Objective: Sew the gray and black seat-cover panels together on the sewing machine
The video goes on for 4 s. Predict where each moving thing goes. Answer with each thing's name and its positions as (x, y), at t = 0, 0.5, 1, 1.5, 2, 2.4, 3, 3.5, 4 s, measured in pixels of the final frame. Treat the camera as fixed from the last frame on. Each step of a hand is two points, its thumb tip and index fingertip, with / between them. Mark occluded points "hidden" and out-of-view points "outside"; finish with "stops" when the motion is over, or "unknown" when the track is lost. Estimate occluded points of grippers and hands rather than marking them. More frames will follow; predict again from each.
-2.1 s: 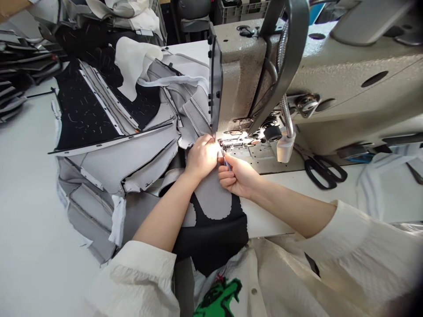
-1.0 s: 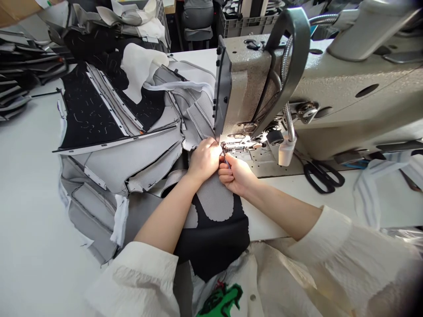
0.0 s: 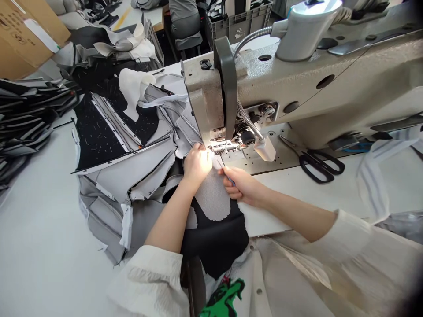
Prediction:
gray and black seat cover: (144, 163) (143, 163) (142, 163) (137, 166) (144, 167) (146, 162) (150, 155) (147, 153) (144, 146)
black fabric panel with pale backing: (216, 240) (218, 239) (223, 241) (221, 242) (217, 241) (219, 244) (208, 243) (207, 245) (201, 234)
blue thread snips: (229, 177) (279, 167) (286, 160) stops
left hand: (206, 152)/(208, 157) (207, 153)/(207, 156) (204, 155)/(207, 158) (205, 153)/(207, 158) (226, 192)/(218, 174) (217, 192)/(217, 169) (218, 186)/(218, 162) (215, 182)/(217, 171) (217, 162)/(219, 161)
right hand: (224, 168)/(221, 175) (272, 181)/(261, 175) (238, 201)/(233, 196) (238, 199)/(230, 192) (233, 223)/(219, 214) (230, 234)/(208, 235) (226, 227)/(205, 219) (220, 223)/(207, 215) (217, 191)/(204, 186)

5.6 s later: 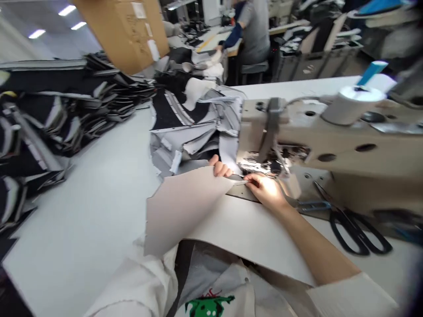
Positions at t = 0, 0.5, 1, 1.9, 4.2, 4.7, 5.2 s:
gray and black seat cover: (192, 132) (192, 132) (192, 132) (185, 139) (146, 218) (145, 197) (148, 194)
black fabric panel with pale backing: (185, 203) (198, 212) (213, 222) (213, 224) hidden (217, 244) (214, 230)

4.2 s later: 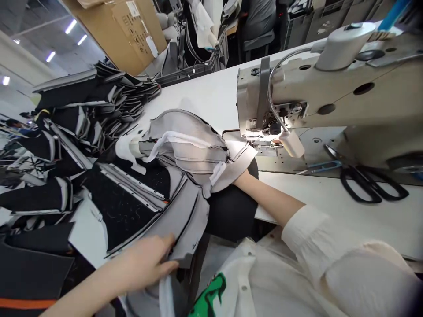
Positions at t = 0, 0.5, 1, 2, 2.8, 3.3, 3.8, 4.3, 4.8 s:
gray and black seat cover: (169, 194) (165, 175) (167, 174) (173, 175) (182, 170) (176, 166) (180, 159) (183, 161) (185, 159)
black fabric panel with pale backing: hidden (232, 209) (227, 194) (229, 192) (240, 199) (224, 186) (224, 185) (229, 194) (227, 193)
left hand: (172, 256)/(173, 250) (239, 180)/(238, 181) (207, 147)/(212, 147) (219, 155)/(219, 157) (237, 185)/(244, 179) (222, 153)/(232, 141) (227, 148)/(238, 148) (233, 154)/(244, 154) (237, 156)/(248, 155)

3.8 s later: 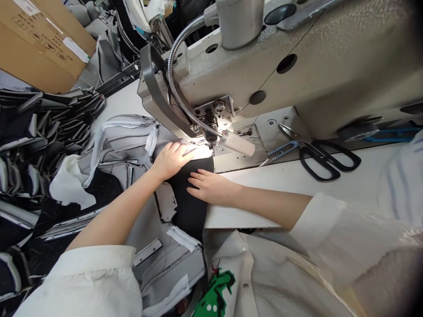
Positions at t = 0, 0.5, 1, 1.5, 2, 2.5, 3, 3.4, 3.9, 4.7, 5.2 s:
gray and black seat cover: (132, 185) (134, 187) (137, 184) (142, 186) (148, 187) (147, 185) (137, 202) (137, 189) (147, 199) stops
black fabric panel with pale backing: (190, 198) (196, 207) (195, 207) (191, 207) (194, 206) (193, 205) (186, 196) (181, 196) (200, 209) (200, 210) (193, 216)
left hand: (183, 155)/(197, 150) (191, 160)/(205, 155) (196, 160)/(209, 154) (202, 165)/(215, 157) (205, 159)/(215, 154) (191, 170)/(201, 155) (166, 167)/(174, 154) (155, 174)/(164, 159) (189, 201)/(202, 189) (195, 197)/(206, 174) (195, 195)/(207, 175)
right hand: (200, 191)/(193, 190) (215, 202)/(198, 197) (202, 201)/(189, 196) (193, 195)/(184, 193) (191, 198)/(183, 196) (193, 198)/(185, 196) (196, 199)/(183, 194) (195, 199)/(182, 195) (212, 209)/(215, 202) (214, 204)/(214, 199) (208, 201)/(209, 203)

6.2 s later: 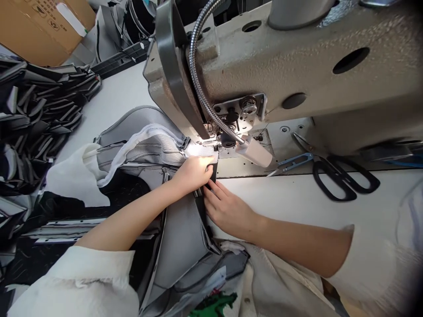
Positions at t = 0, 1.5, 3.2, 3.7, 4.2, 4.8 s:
gray and black seat cover: (159, 185) (167, 188) stops
black fabric panel with pale backing: (205, 195) (207, 167) (214, 167) hidden hidden hidden
left hand: (209, 164)/(216, 161) (198, 171)/(213, 157) (210, 170)/(218, 160) (210, 164)/(217, 154) (209, 165)/(217, 155) (205, 168)/(213, 155)
right hand: (207, 209)/(203, 196) (214, 191)/(204, 175) unknown

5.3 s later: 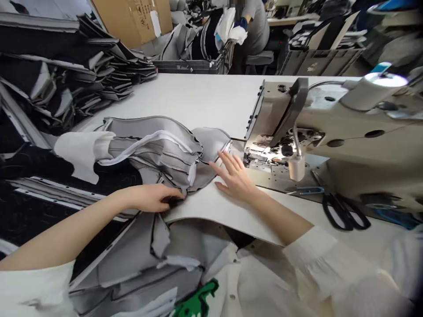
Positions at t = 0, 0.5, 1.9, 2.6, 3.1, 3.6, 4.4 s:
gray and black seat cover: (142, 180) (161, 179) (193, 171) (194, 169) (194, 165) stops
left hand: (168, 201)/(185, 196) (194, 144)/(200, 144) (245, 164)/(245, 161) (244, 173)/(238, 175) (245, 173)/(242, 176) stops
right hand: (219, 180)/(210, 166) (210, 176)/(207, 167) (253, 184)/(247, 176) (251, 172)/(250, 175) (252, 173)/(253, 178) (252, 176)/(249, 178) (256, 184)/(248, 178)

